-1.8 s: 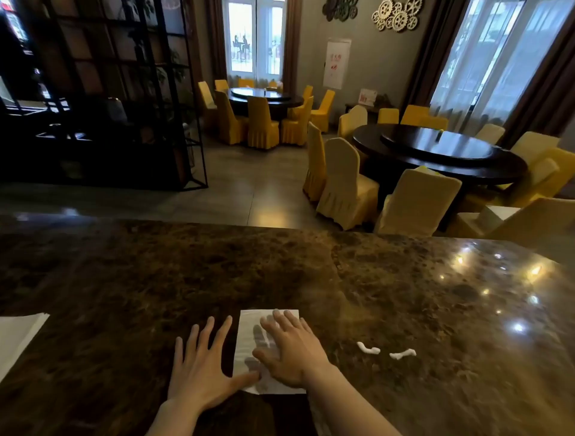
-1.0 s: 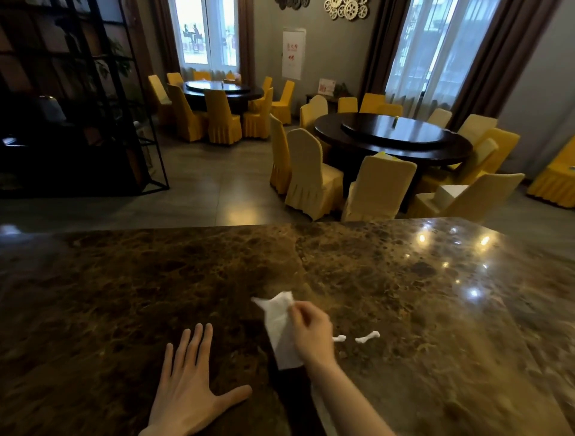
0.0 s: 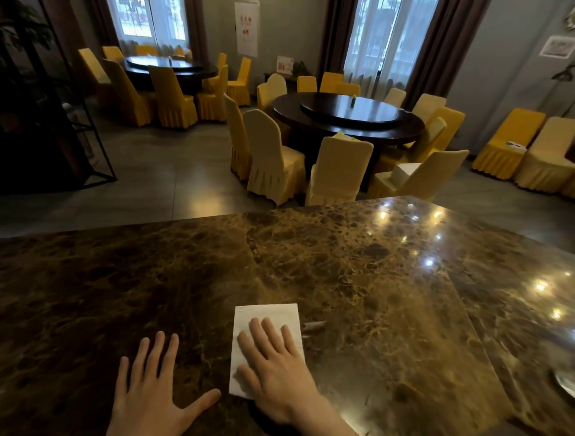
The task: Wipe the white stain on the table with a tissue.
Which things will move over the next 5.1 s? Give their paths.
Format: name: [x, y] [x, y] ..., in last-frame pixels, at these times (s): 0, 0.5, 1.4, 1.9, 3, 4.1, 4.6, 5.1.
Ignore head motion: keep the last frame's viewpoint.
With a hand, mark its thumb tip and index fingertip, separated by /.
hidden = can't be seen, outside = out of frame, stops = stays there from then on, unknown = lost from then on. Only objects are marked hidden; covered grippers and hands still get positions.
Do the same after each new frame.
white paper tissue: [266, 345] [296, 323] [278, 333] [296, 319] [309, 321] [334, 314] [301, 325] [296, 322]
right hand: [240, 364]/[242, 328] [274, 339]/[284, 308] [263, 355]/[262, 324] [271, 336]/[278, 312] [301, 334]/[301, 308] [321, 325]/[332, 299] [292, 336]/[302, 305] [280, 337]/[295, 304]

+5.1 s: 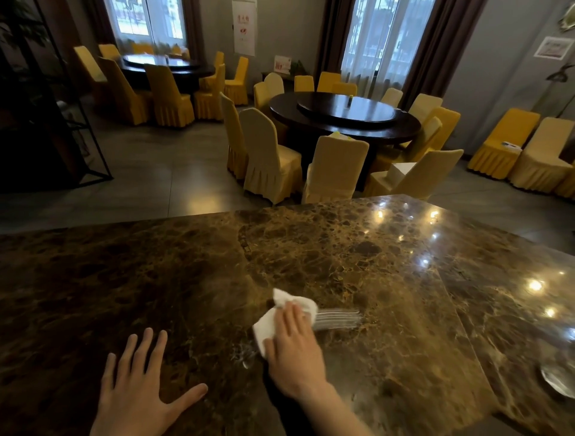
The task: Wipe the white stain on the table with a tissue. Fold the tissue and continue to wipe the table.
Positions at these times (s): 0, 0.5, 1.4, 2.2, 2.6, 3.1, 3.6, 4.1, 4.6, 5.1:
white paper tissue: [282, 320] [345, 307] [302, 307] [310, 313] [343, 309] [344, 305] [324, 307] [316, 322] [352, 300] [342, 296]
right hand: [266, 335]/[281, 303] [328, 314]/[348, 294] [289, 326]/[289, 301] [299, 334]/[300, 319] [351, 305]/[345, 298] [346, 323]/[333, 307] [323, 333]/[313, 326] [317, 351]/[309, 344] [352, 326]/[343, 325] [346, 318]/[338, 320]

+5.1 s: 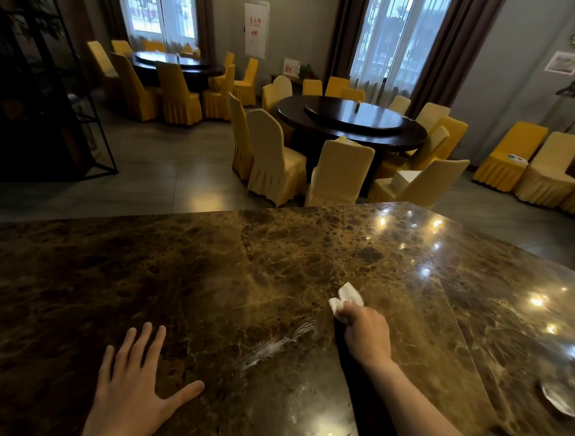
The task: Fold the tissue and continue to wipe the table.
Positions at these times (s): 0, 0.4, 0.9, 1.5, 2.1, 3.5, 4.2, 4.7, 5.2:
white paper tissue: [346, 300] [357, 301] [353, 306] [356, 309] [342, 308] [333, 318] [306, 316] [292, 318] [281, 321]
right hand: [349, 322]/[340, 323] [365, 319]/[355, 307] [353, 325]/[346, 323] [359, 326]/[354, 325] [343, 326]/[335, 326] [337, 345]/[326, 341] [313, 342]/[298, 332] [298, 348]/[284, 342] [284, 352]/[274, 348]

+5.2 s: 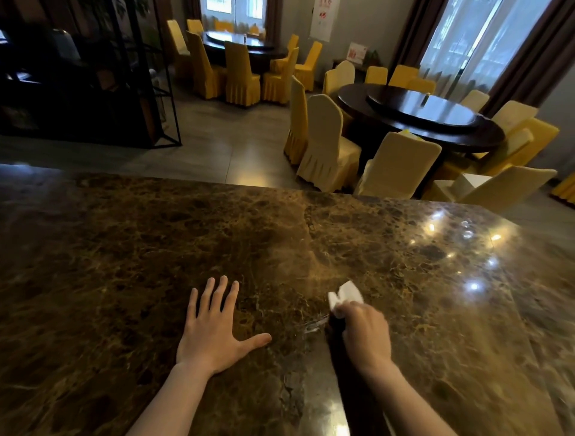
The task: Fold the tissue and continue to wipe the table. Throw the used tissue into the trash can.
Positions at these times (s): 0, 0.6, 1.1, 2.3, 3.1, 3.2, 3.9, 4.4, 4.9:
white paper tissue: [344, 298] [341, 315] [343, 309] [353, 305] [340, 313] [360, 301] [314, 307] [346, 315] [337, 316]
right hand: [344, 326]/[335, 321] [338, 354]/[333, 346] [342, 345]/[338, 338] [354, 324]/[341, 318] [339, 345]/[333, 339] [363, 320]/[352, 311] [306, 340]/[303, 331] [339, 330]/[336, 327] [333, 341]/[330, 338]

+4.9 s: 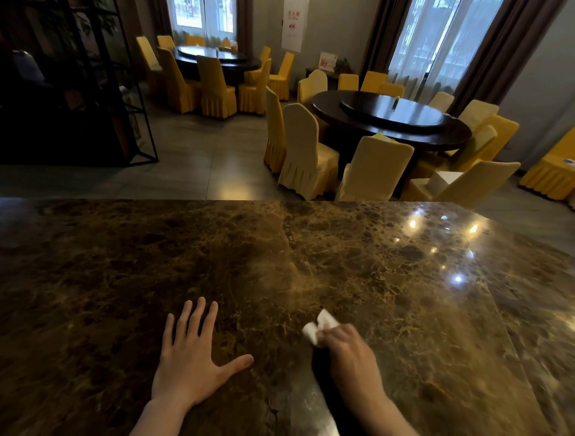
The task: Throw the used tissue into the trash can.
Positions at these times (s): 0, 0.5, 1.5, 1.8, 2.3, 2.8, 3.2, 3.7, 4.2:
white paper tissue: [320, 328] [305, 340] [297, 310] [319, 329] [253, 342] [314, 331] [329, 375] outside outside
left hand: [250, 355]/[210, 298] [251, 354]/[211, 297] [250, 354]/[210, 297] [251, 353]/[210, 296] [249, 354]/[210, 297] [251, 355]/[210, 297] [251, 355]/[212, 298] [265, 369]/[228, 311] [279, 396]/[239, 332]
right hand: [317, 355]/[314, 352] [298, 365]/[302, 364] [297, 318]/[290, 313] [318, 341]/[319, 346] [250, 363]/[247, 357] [307, 344]/[305, 340] [332, 382]/[325, 372] outside outside

